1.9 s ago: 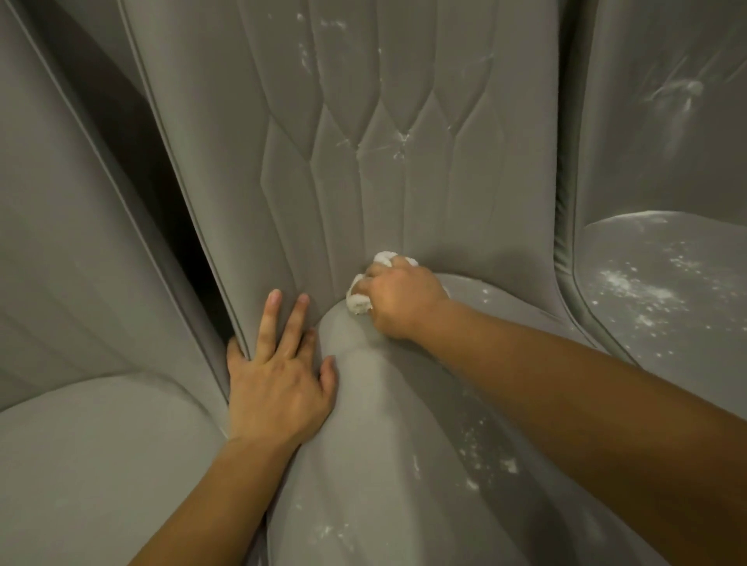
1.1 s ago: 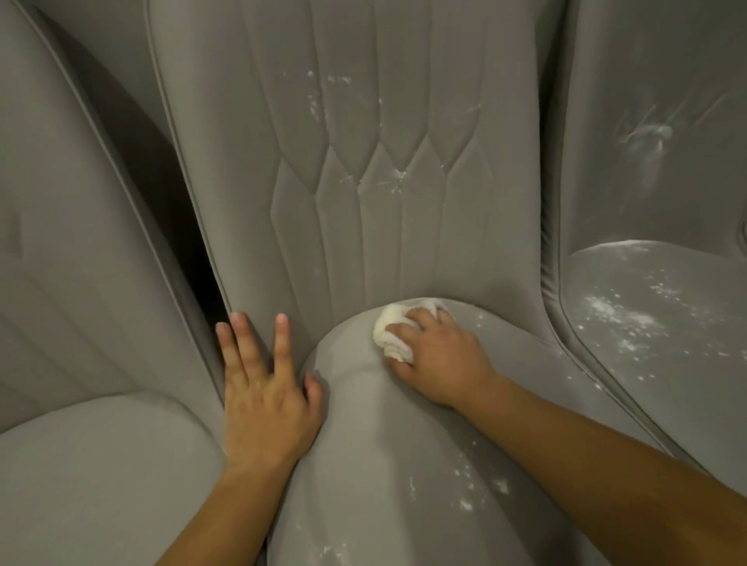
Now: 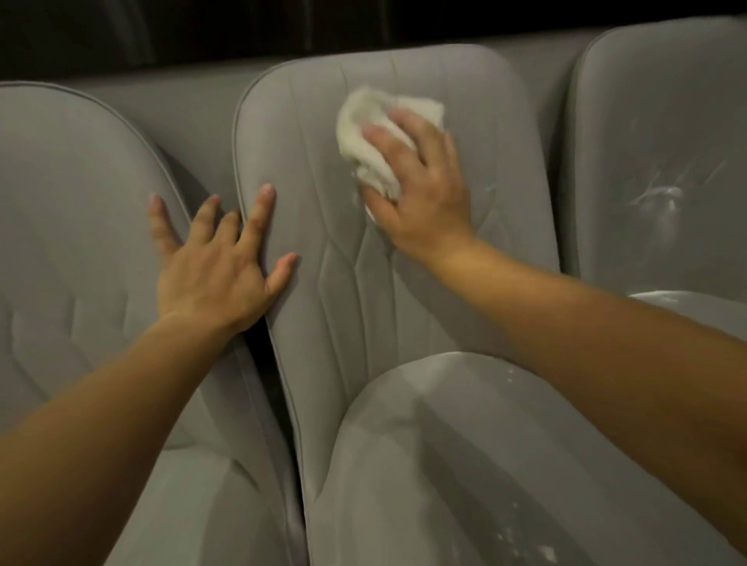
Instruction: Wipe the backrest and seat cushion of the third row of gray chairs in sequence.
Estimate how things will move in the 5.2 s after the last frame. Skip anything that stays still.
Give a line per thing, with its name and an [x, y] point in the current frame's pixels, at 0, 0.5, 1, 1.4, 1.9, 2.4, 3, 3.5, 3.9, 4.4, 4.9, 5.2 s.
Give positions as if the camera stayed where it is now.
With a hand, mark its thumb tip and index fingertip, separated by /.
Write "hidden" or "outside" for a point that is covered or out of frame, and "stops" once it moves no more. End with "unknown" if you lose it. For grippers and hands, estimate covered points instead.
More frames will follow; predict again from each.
white cleaning cloth: [381, 135] [360, 270] [343, 174] [366, 153] [362, 261] [404, 87] [438, 142] [463, 227] [479, 192] [381, 232] [432, 215] [418, 250]
right hand: [370, 178]/[373, 129] [364, 303]/[348, 266] [334, 219]/[326, 173] [364, 192]/[355, 146] [363, 295]/[346, 263] [386, 143]/[388, 78] [420, 180]/[424, 134] [458, 255]/[453, 221] [454, 216]/[464, 183] [361, 265]/[362, 225] [419, 240]/[425, 205] [409, 271]/[408, 243]

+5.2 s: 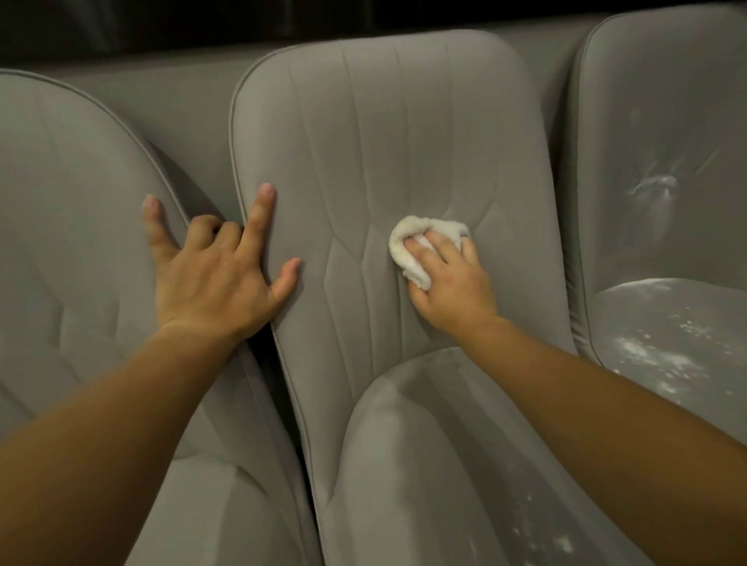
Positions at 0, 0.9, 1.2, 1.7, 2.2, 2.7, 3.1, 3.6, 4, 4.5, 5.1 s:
white cleaning cloth: [421, 245] [447, 277] [386, 246] [410, 222] [446, 243] [445, 281] [420, 254] [366, 292] [447, 416] [386, 460] [376, 429]
left hand: [292, 256]/[252, 184] [292, 254]/[248, 182] [292, 254]/[252, 180] [291, 256]/[249, 184] [291, 256]/[250, 184] [291, 255]/[249, 182] [291, 255]/[250, 181] [293, 254]/[252, 180] [293, 256]/[250, 182] [298, 280]/[259, 208] [288, 515]/[224, 463]
right hand: [413, 267]/[410, 239] [443, 295]/[439, 262] [373, 288]/[370, 243] [396, 260]/[396, 216] [439, 275]/[436, 236] [439, 301]/[432, 270] [409, 275]/[399, 247] [364, 326]/[348, 284] [440, 418]/[423, 385] [369, 501]/[367, 470] [360, 445]/[365, 425]

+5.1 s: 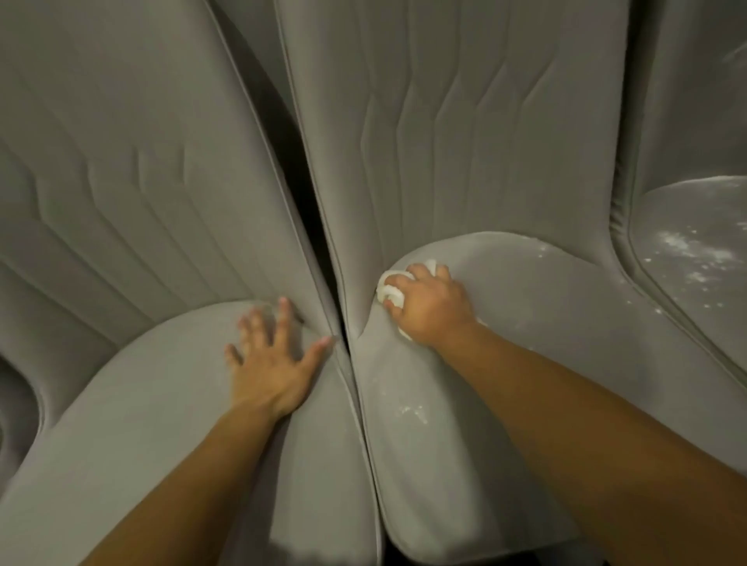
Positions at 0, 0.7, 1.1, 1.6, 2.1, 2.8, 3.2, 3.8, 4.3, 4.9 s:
white cleaning cloth: [403, 289] [395, 381] [400, 355] [468, 326] [498, 309] [471, 273] [465, 239] [529, 246] [457, 241] [542, 246]
left hand: [327, 336]/[275, 299] [338, 342]/[290, 310] [328, 337]/[279, 308] [355, 355]/[332, 299] [423, 374]/[401, 314] [455, 335]/[431, 288] [454, 319]/[433, 275] stops
right hand: [388, 300]/[393, 287] [397, 414]/[389, 388] [395, 380]/[391, 354] [461, 348]/[454, 327] [494, 325]/[487, 304] [469, 290]/[463, 269] [464, 251]/[456, 244] [508, 273]/[512, 236] [447, 257]/[442, 247] [532, 257]/[531, 252]

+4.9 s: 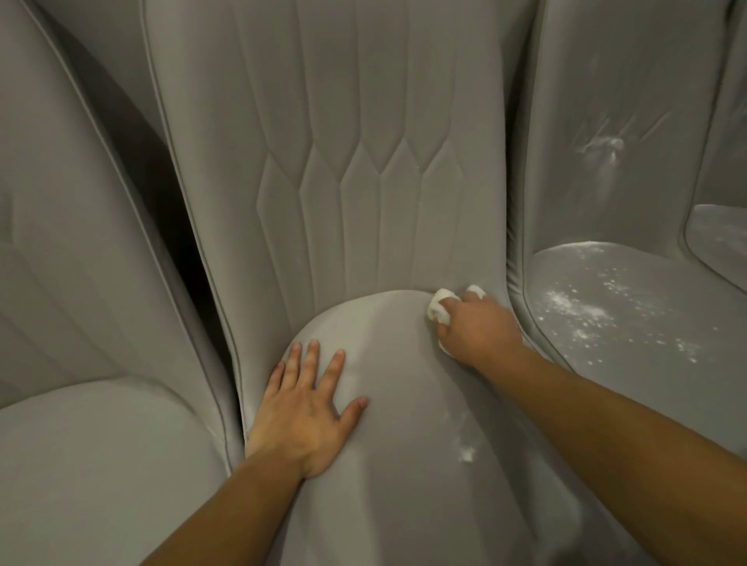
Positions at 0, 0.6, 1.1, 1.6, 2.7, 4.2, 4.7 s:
white cleaning cloth: [451, 307] [401, 288] [457, 318] [398, 287] [484, 372] [528, 348] [603, 426]
left hand: [362, 392]/[340, 341] [363, 392]/[341, 340] [362, 392]/[340, 341] [361, 392]/[339, 341] [364, 396]/[341, 346] [500, 407]/[467, 356] [505, 402]/[470, 354]
right hand: [441, 318]/[441, 312] [396, 306]/[392, 310] [438, 330]/[449, 309] [388, 305]/[385, 302] [473, 392]/[468, 360] [524, 360]/[516, 336] [592, 461]/[582, 427]

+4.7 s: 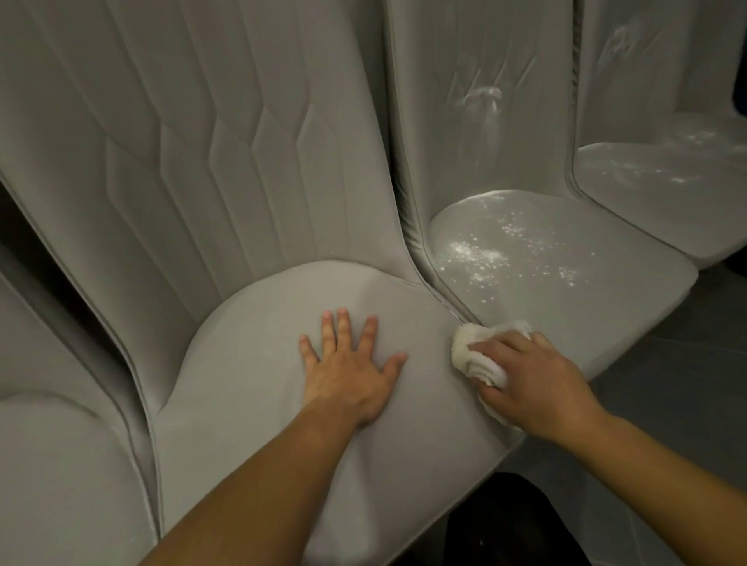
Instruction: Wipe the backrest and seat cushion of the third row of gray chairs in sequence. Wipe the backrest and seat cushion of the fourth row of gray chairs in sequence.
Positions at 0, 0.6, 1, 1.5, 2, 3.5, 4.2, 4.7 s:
white cleaning cloth: [484, 354] [422, 294] [461, 334] [410, 280] [473, 288] [502, 297] outside [738, 5]
left hand: [401, 349]/[372, 311] [401, 352]/[375, 311] [401, 353]/[375, 312] [400, 352]/[375, 312] [400, 353]/[374, 312] [364, 348]/[331, 327] [321, 119]/[233, 79] outside
right hand: [475, 385]/[470, 358] [409, 292]/[414, 281] [455, 335]/[455, 328] [409, 291]/[408, 279] [462, 283]/[461, 279] [532, 312]/[519, 305] outside outside/[705, 23]

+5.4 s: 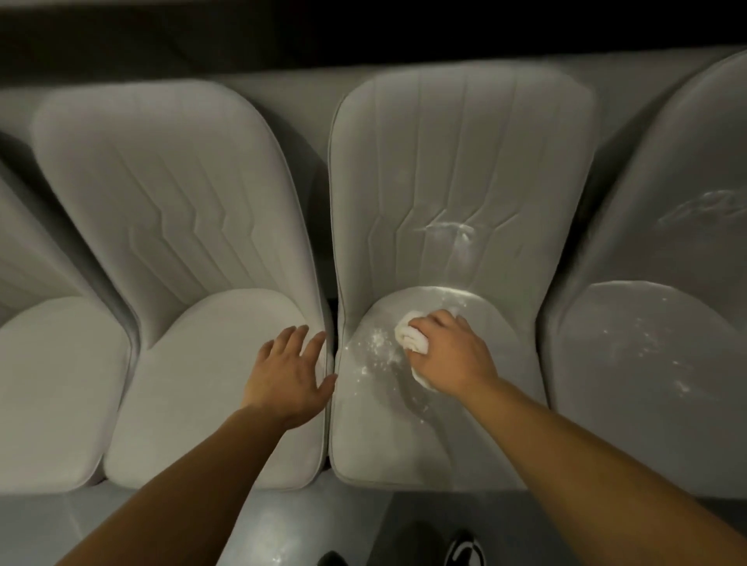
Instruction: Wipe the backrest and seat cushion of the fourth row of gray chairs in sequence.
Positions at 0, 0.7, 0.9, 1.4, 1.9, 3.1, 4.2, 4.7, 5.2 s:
white cleaning cloth: [414, 337] [360, 335] [392, 305] [382, 332] [366, 370] [403, 305] [463, 304] [397, 301] [398, 299]
left hand: [338, 368]/[323, 325] [339, 366]/[327, 327] [338, 358]/[320, 321] [340, 359]/[320, 322] [340, 358]/[322, 324] [383, 353]/[375, 321] stops
right hand: [409, 347]/[409, 327] [360, 351]/[349, 332] [387, 313]/[384, 296] [380, 347]/[376, 327] [366, 384]/[361, 370] [399, 312]/[396, 304] [457, 311]/[455, 305] [392, 316]/[383, 307] [389, 305]/[390, 301]

